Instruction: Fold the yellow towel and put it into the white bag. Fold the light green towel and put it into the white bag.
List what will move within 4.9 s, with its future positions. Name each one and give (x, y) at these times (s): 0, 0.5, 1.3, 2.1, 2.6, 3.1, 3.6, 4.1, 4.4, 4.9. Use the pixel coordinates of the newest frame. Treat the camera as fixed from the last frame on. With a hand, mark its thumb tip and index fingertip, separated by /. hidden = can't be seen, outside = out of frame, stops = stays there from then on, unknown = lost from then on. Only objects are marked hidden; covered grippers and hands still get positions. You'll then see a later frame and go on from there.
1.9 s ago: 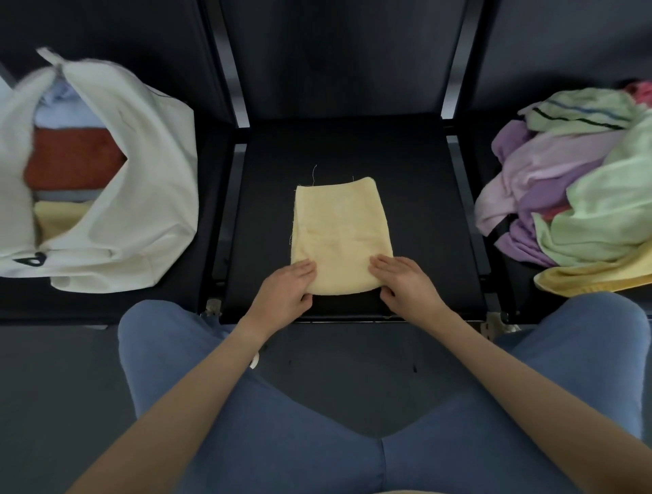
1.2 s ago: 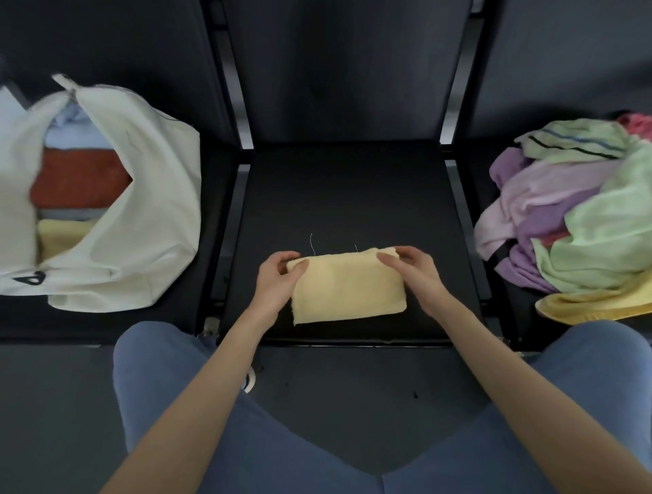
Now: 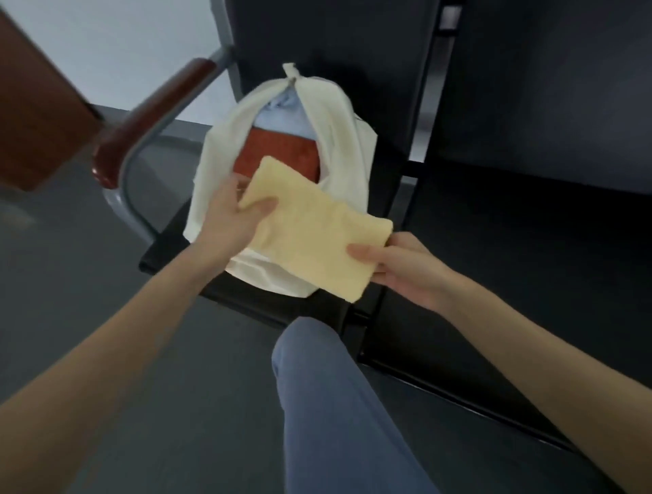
pale yellow towel: (311, 229) (248, 185) (255, 212) (269, 211) (240, 207) stops
left hand: (276, 193)/(259, 182) (213, 159)/(200, 148) (238, 207)/(233, 204) (276, 225)/(289, 227) (328, 190)/(327, 189) (649, 274)/(646, 256) outside outside outside (620, 259)/(636, 265)
right hand: (349, 249)/(347, 239) (267, 203)/(270, 186) (288, 208)/(290, 215) (286, 202)/(296, 209) (416, 240)/(407, 214) outside outside outside outside outside

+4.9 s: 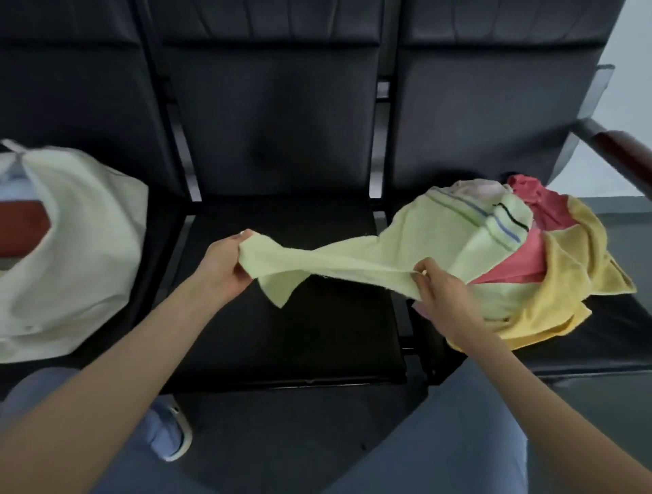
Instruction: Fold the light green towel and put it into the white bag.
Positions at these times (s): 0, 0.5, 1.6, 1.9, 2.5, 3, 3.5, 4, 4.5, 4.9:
light green striped towel: (407, 250) (307, 305) (313, 318) (309, 309) (310, 312) (314, 313) (314, 297) (258, 252) (203, 259) (194, 226)
left hand: (253, 236)/(263, 237) (174, 301)/(183, 306) (276, 316)/(277, 303) (277, 325)/(281, 318) (278, 327)/(283, 323) (292, 331)/(296, 325) (299, 222)/(296, 220) (173, 110)/(168, 116) (28, 102)/(2, 96) outside
right hand: (415, 272)/(417, 274) (316, 346)/(329, 357) (364, 278)/(361, 280) (294, 329)/(288, 323) (292, 342)/(284, 333) (296, 338)/(292, 334) (325, 300)/(334, 303) (344, 283)/(343, 277) (329, 248)/(331, 242) (351, 179)/(353, 167)

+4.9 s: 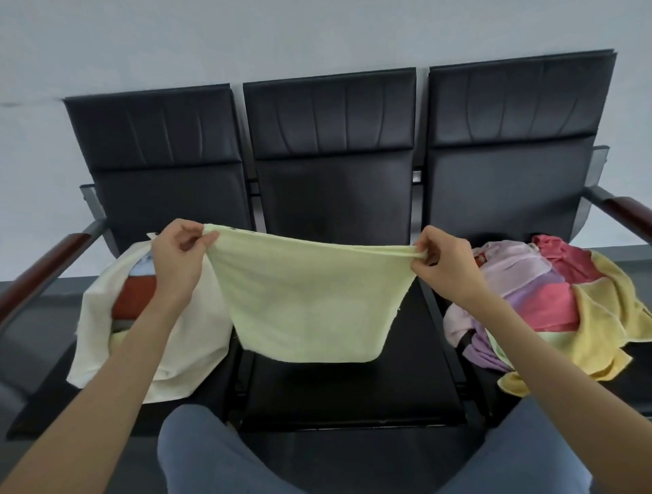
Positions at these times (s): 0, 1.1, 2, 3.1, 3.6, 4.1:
light green striped towel: (314, 295) (350, 250) (344, 333) (355, 333) (340, 339) (329, 350)
left hand: (215, 233)/(208, 231) (278, 251)/(276, 244) (382, 410)/(376, 383) (419, 392)/(402, 386) (358, 389)/(348, 389) (296, 398)/(292, 401)
right hand: (419, 261)/(422, 256) (428, 247)/(429, 243) (414, 392)/(414, 383) (414, 280)/(418, 280) (363, 264)/(364, 266) (314, 279)/(315, 283)

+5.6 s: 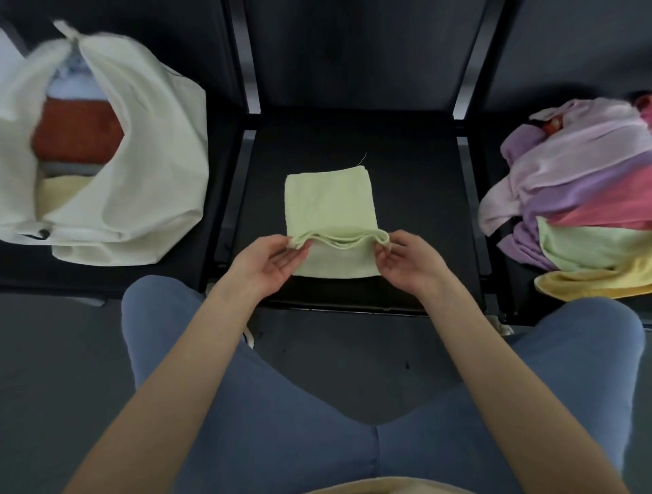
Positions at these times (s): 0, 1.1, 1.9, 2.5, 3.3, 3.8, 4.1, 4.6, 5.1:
light green striped towel: (332, 222) (331, 225) (331, 242) (333, 241) (54, 159) outside (45, 172) (44, 173) (46, 180)
left hand: (296, 242)/(301, 241) (308, 279)/(306, 275) (296, 223)/(283, 213) (308, 240)/(302, 245) (29, 179)/(41, 164) outside (33, 161)/(23, 155) outside/(10, 172) (37, 193)/(37, 189)
right hand: (379, 239)/(373, 240) (377, 266)/(365, 263) (363, 235)/(368, 219) (358, 230)/(366, 228) (110, 134)/(137, 126) (47, 159)/(69, 146) (91, 182)/(112, 162) (104, 167)/(87, 139) (99, 161)/(123, 176)

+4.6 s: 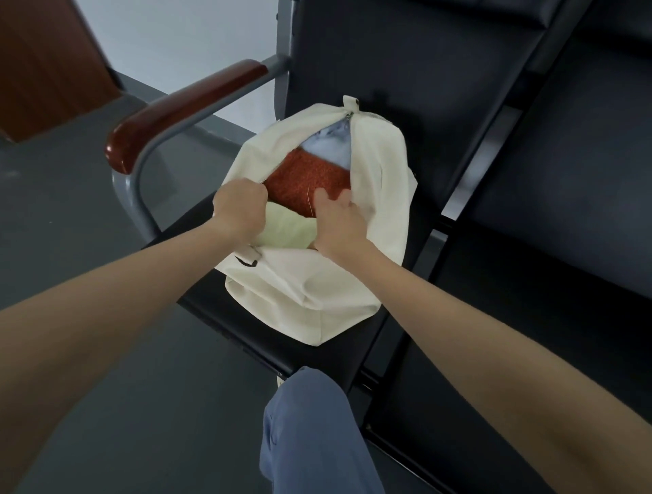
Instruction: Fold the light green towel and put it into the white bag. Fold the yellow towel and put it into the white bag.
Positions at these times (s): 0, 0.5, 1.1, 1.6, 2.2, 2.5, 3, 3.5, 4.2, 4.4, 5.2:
light green striped towel: (285, 227) (295, 243) (295, 243) hidden hidden hidden hidden hidden hidden hidden hidden
left hand: (239, 202)/(248, 205) (260, 236)/(258, 228) (599, 337)/(582, 287) outside outside outside outside (571, 411)/(549, 382) outside/(642, 473) outside/(631, 486) outside
right hand: (323, 234)/(324, 204) (343, 242)/(351, 262) outside outside outside outside outside outside outside outside outside

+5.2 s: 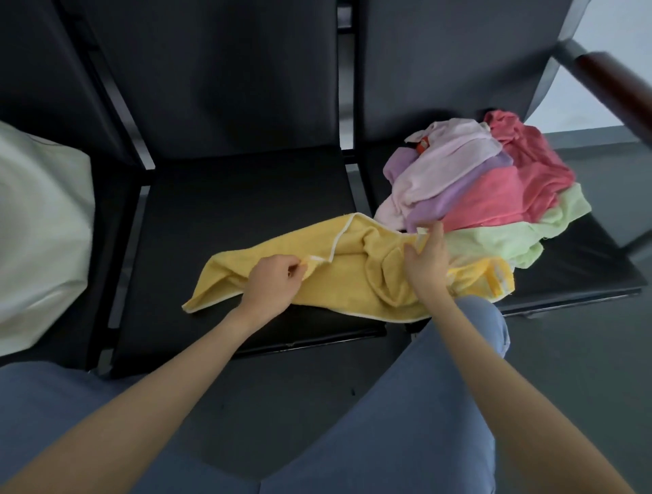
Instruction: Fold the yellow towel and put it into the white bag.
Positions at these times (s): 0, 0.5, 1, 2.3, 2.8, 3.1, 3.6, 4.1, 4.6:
yellow towel with white trim: (351, 270) (334, 272) (327, 270) (331, 275) (326, 234) (267, 182) (175, 177) (212, 76) (235, 256)
left hand: (305, 264)/(297, 286) (343, 284)/(344, 290) (342, 299)/(359, 285) (373, 206)/(369, 205) (210, 121)/(204, 117) (68, 30)/(71, 30) outside outside (148, 324)/(156, 325)
right hand: (412, 245)/(421, 231) (361, 279)/(361, 274) (362, 279)/(355, 271) (384, 281)/(382, 273) (410, 181)/(403, 169) (417, 90)/(406, 72) (362, 114)/(348, 97) (372, 13)/outside (342, 290)/(331, 288)

